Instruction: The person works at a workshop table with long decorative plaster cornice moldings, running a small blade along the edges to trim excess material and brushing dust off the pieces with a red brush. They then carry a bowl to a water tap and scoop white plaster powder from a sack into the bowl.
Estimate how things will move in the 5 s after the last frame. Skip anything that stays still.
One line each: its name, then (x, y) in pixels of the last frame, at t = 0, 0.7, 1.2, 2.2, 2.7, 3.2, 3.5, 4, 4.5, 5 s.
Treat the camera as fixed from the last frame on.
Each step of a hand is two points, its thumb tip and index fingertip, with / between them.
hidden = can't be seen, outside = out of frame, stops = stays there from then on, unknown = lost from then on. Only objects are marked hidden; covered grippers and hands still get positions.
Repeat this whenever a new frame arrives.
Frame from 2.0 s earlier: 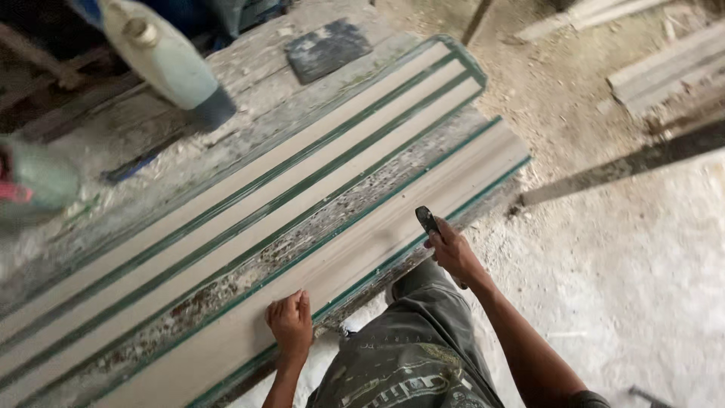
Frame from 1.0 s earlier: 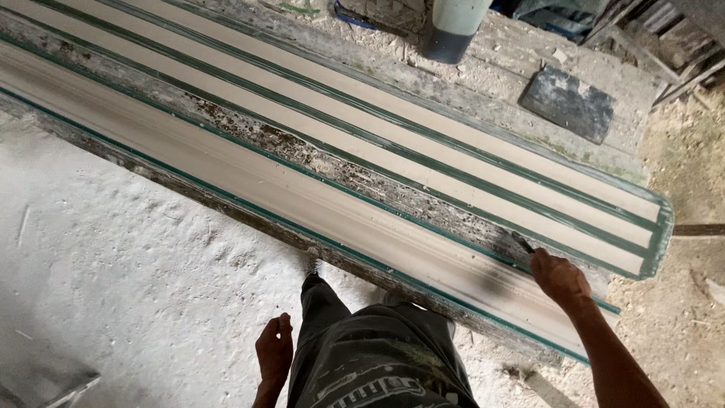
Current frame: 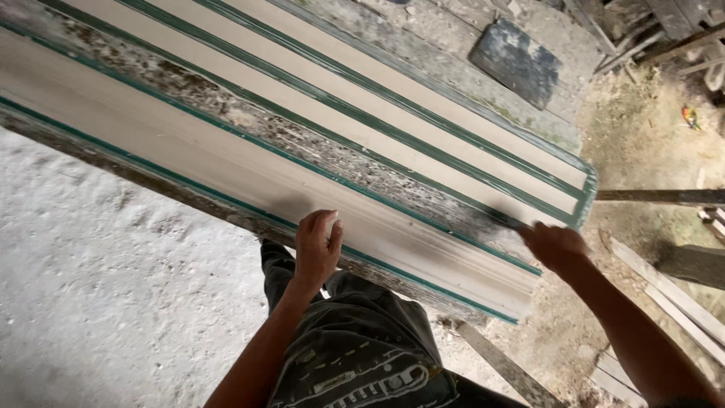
small metal scraper blade: (521, 227) (471, 207) (313, 123) (163, 35) outside (48, 0) outside outside outside (51, 4)
left hand: (339, 227)/(335, 214) (334, 217)/(326, 201) (260, 199)/(250, 184) (62, 130)/(43, 120) outside outside outside outside outside outside
right hand: (534, 247)/(526, 231) (473, 219)/(478, 205) (316, 137)/(327, 137) (164, 57)/(175, 52) outside (41, 11)/(65, 16) outside outside outside (45, 10)/(61, 7)

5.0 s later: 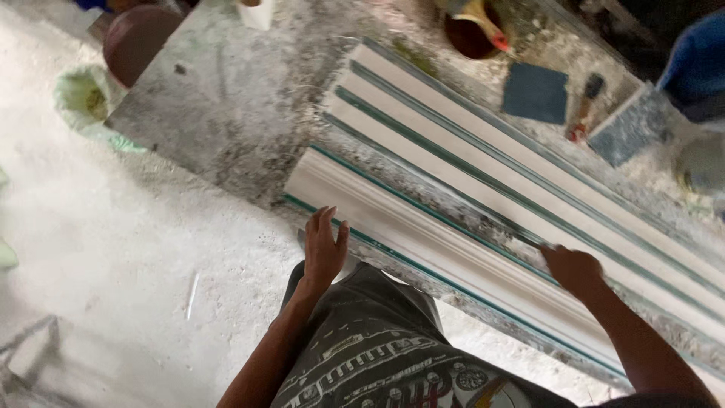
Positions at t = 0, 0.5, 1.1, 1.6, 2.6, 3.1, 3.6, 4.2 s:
small metal scraper blade: (535, 244) (495, 229) (320, 121) (155, 102) (136, 118) (210, 176) (311, 240) (364, 355)
left hand: (345, 226)/(333, 209) (365, 237)/(354, 219) (300, 201)/(290, 187) (183, 171)/(170, 165) (151, 148)/(153, 152) (168, 185)/(160, 183) (252, 169)/(249, 168) (318, 237)/(336, 207)
right hand: (547, 257)/(541, 246) (493, 246)/(497, 238) (328, 142)/(334, 134) (189, 121)/(191, 116) (157, 111)/(160, 104) (228, 208)/(234, 185) (306, 268)/(320, 251) (353, 343)/(361, 345)

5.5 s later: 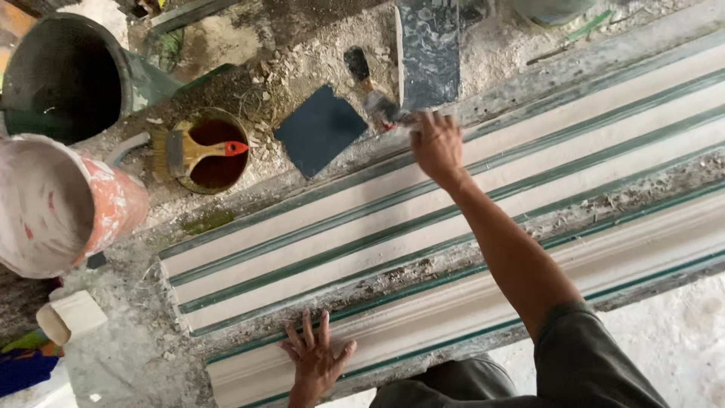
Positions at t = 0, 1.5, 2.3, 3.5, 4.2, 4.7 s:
small metal scraper blade: (397, 114) (505, 69) (505, 69) hidden hidden hidden
red hand brush: hidden outside (485, 244) (196, 339) (194, 347) (199, 326)
left hand: (352, 345)/(325, 314) (351, 346)/(323, 313) (345, 340)/(320, 302) (180, 375)/(153, 366) (187, 391)/(162, 369) (182, 388)/(161, 358)
right hand: (415, 130)/(413, 115) outside (475, 260)/(482, 254) (200, 363)/(195, 341) (212, 365)/(199, 352) (200, 357)/(194, 342)

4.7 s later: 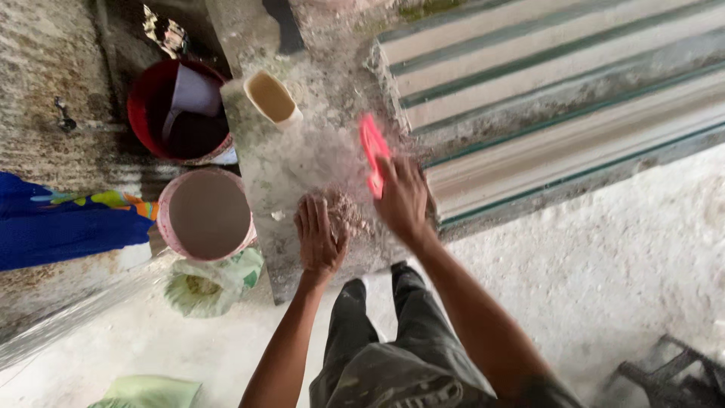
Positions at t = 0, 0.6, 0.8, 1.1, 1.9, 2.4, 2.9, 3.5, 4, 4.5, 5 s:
red hand brush: (375, 152) (422, 236) (375, 229) (342, 233) (326, 242) (210, 264) (320, 254) (244, 278) (304, 279) (430, 194) (393, 249)
left hand: (349, 224)/(319, 196) (350, 233)/(332, 207) (345, 237)/(334, 211) (346, 239)/(330, 211) (305, 232)/(298, 216) (155, 299)/(168, 311) (270, 261)/(290, 256) (226, 270)/(243, 264) (255, 246)/(264, 235) (339, 251)/(325, 235) (323, 247)/(293, 219)
right hand: (371, 190)/(369, 171) (402, 253)/(410, 235) (375, 254)/(385, 227) (355, 249)/(351, 221) (333, 269)/(331, 244) (228, 282)/(229, 275) (333, 287)/(337, 265) (270, 297)/(264, 273) (319, 282)/(323, 276) (431, 217)/(429, 206) (416, 266)/(409, 256)

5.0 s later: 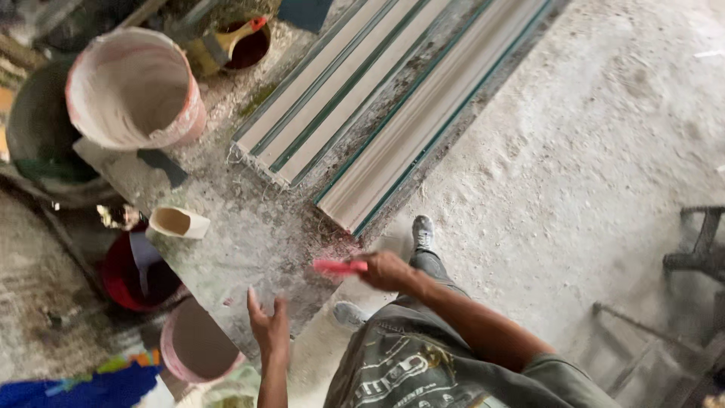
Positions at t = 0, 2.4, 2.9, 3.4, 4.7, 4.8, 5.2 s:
red hand brush: (339, 267) (424, 70) (411, 97) outside outside outside (468, 9)
left hand: (281, 298)/(250, 290) (337, 179)/(325, 177) (393, 161)/(363, 164) (402, 149)/(364, 165) (455, 77)/(416, 90) (463, 72)/(422, 89) (463, 76)/(420, 101)
right hand: (364, 270)/(356, 266) (441, 62)/(426, 61) (436, 86)/(439, 90) (514, 9)/(509, 4) outside outside (479, 10)/(477, 12)

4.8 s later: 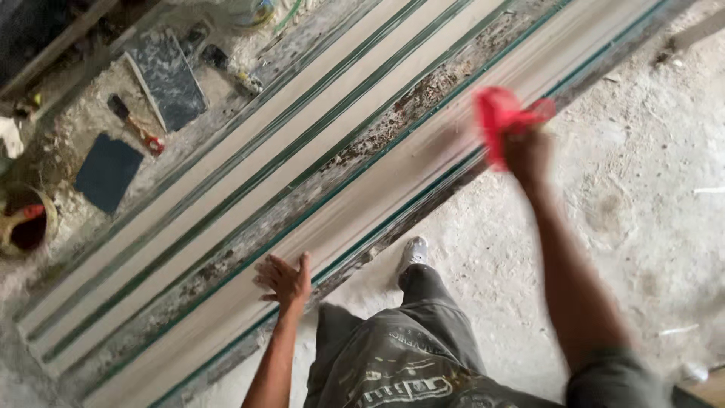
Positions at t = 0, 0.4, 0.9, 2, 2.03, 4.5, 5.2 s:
red hand brush: (503, 122) (325, 183) (362, 135) (533, 22) outside outside outside
left hand: (308, 252)/(268, 254) (303, 261)/(268, 262) (299, 259)/(273, 259) (395, 183)/(361, 187) (395, 183)/(361, 187) (477, 115)/(429, 121) (479, 101)/(429, 119)
right hand: (502, 121)/(511, 130) (335, 189)/(338, 184) (374, 146)/(378, 147) (543, 22)/(545, 16) outside outside outside

